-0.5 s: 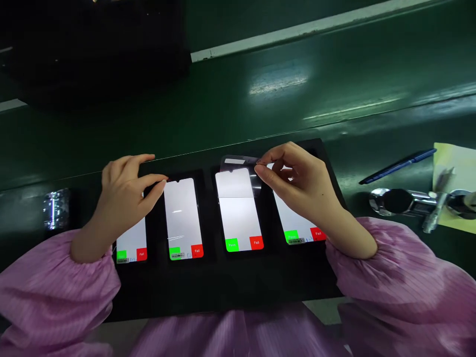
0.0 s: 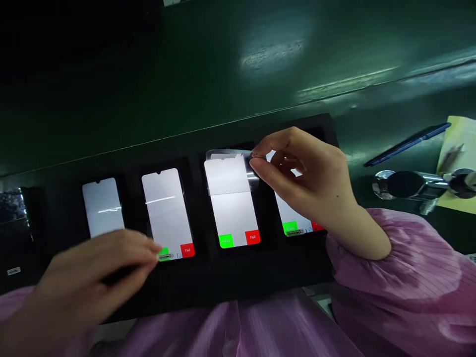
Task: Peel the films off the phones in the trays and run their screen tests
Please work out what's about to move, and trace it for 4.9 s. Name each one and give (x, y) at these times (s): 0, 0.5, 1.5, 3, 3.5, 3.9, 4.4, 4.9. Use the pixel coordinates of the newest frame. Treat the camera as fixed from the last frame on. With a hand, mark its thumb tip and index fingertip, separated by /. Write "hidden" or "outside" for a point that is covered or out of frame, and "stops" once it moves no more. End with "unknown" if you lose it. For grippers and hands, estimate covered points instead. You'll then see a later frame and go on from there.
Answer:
clear screen film with barcode label: (232, 178) (229, 203) stops
clear screen film with barcode label: (167, 214) (154, 275) (155, 164) (169, 216) stops
clear screen film with barcode label: (104, 213) (104, 213) (104, 213) (97, 249) (85, 252) (105, 208) (103, 187) (108, 229)
left hand: (143, 256)/(153, 258) (76, 311)/(108, 311) (67, 201)/(79, 196) (14, 247)/(23, 247) (24, 239)/(26, 236) (23, 234)/(12, 221) (42, 253)/(66, 238) (66, 309)/(82, 292)
right hand: (251, 161)/(255, 164) (208, 283)/(184, 282) (127, 152)/(146, 151) (118, 289)/(123, 284) unknown

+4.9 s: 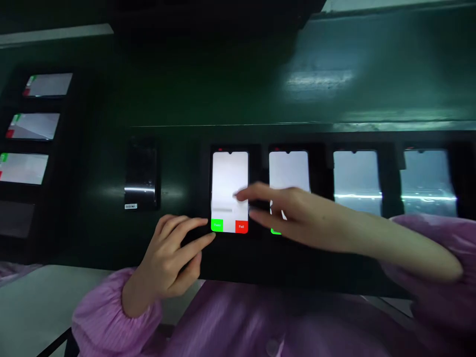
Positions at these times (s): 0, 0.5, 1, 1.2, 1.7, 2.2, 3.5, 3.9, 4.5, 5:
left hand: (194, 248)/(213, 236) (211, 247)/(228, 231) (252, 237)/(267, 227) (250, 213)/(257, 197) (259, 214)/(245, 189) (258, 233)/(251, 205) (240, 216)/(223, 194) (277, 217)/(274, 192) (215, 239)/(224, 219) (272, 231)/(264, 208)
right hand: (258, 207)/(243, 198) (405, 257)/(386, 242) outside outside outside/(455, 174) (461, 236)/(443, 207) (459, 231)/(451, 198) (378, 214)/(379, 185) (461, 246)/(437, 227) (364, 230)/(367, 206)

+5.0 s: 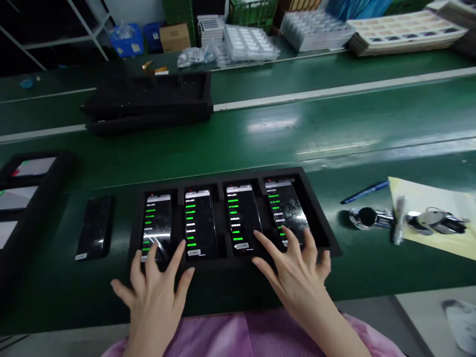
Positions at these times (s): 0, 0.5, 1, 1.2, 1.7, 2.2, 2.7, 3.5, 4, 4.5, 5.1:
left hand: (184, 263)/(182, 243) (173, 224)/(167, 207) (150, 241)/(143, 225) (148, 241)/(142, 226) (142, 257)/(135, 243) (143, 264)/(138, 247) (152, 262)/(147, 245) (154, 263)/(152, 247) (155, 261)/(151, 248) (154, 260)/(152, 246) (160, 245)/(151, 227)
right hand: (256, 251)/(256, 231) (284, 210)/(281, 191) (306, 236)/(292, 225) (305, 236)/(291, 222) unknown

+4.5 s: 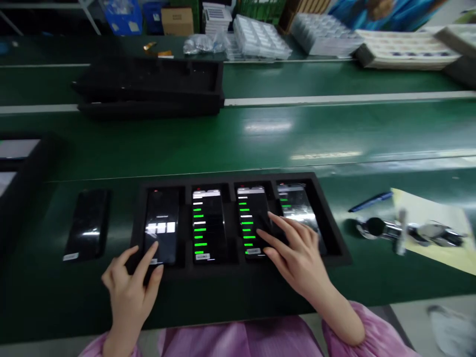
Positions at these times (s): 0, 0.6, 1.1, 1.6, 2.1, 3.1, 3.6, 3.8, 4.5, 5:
left hand: (159, 263)/(157, 247) (168, 247)/(158, 227) (157, 255)/(142, 234) (174, 259)/(163, 238) (212, 262)/(203, 238) (211, 264)/(209, 244) (211, 263)/(208, 243) (213, 263)/(209, 243) (207, 257)/(192, 229) (191, 274)/(181, 248)
right hand: (270, 246)/(262, 234) (272, 251)/(265, 240) (272, 250)/(263, 233) (271, 251)/(263, 233) (271, 248)/(264, 239) (353, 254)/(331, 241) (312, 247)/(292, 237) (299, 244)/(282, 236) (346, 260)/(322, 244) (297, 265)/(281, 247)

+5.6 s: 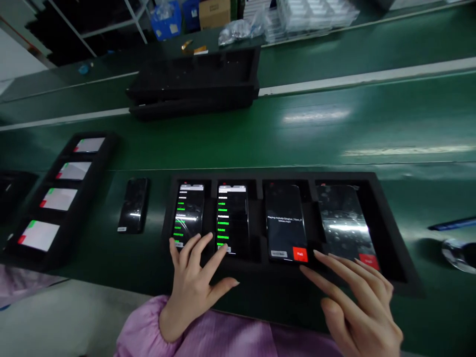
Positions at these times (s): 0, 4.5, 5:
left hand: (233, 273)/(226, 246) (185, 218)/(177, 203) (193, 242)/(194, 231)

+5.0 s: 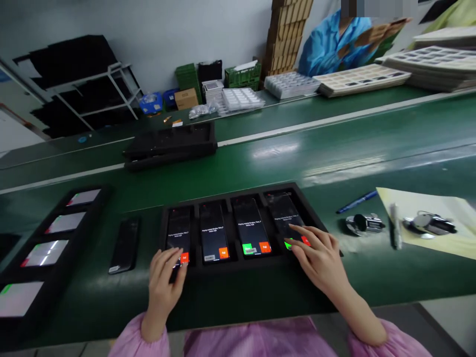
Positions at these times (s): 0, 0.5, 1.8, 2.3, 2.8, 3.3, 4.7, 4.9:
left hand: (182, 260)/(182, 249) (209, 267)/(207, 253) (172, 223)/(172, 216) (204, 225)/(206, 221) (176, 230)/(172, 220) (177, 232)/(176, 223) (199, 227)/(199, 217) (173, 233)/(170, 219)
right hand: (298, 244)/(287, 241) (270, 250)/(259, 245) (283, 201)/(280, 199) (242, 218)/(243, 213) (274, 212)/(273, 206) (265, 211)/(264, 206) (259, 239)/(252, 234) (249, 247)/(241, 245)

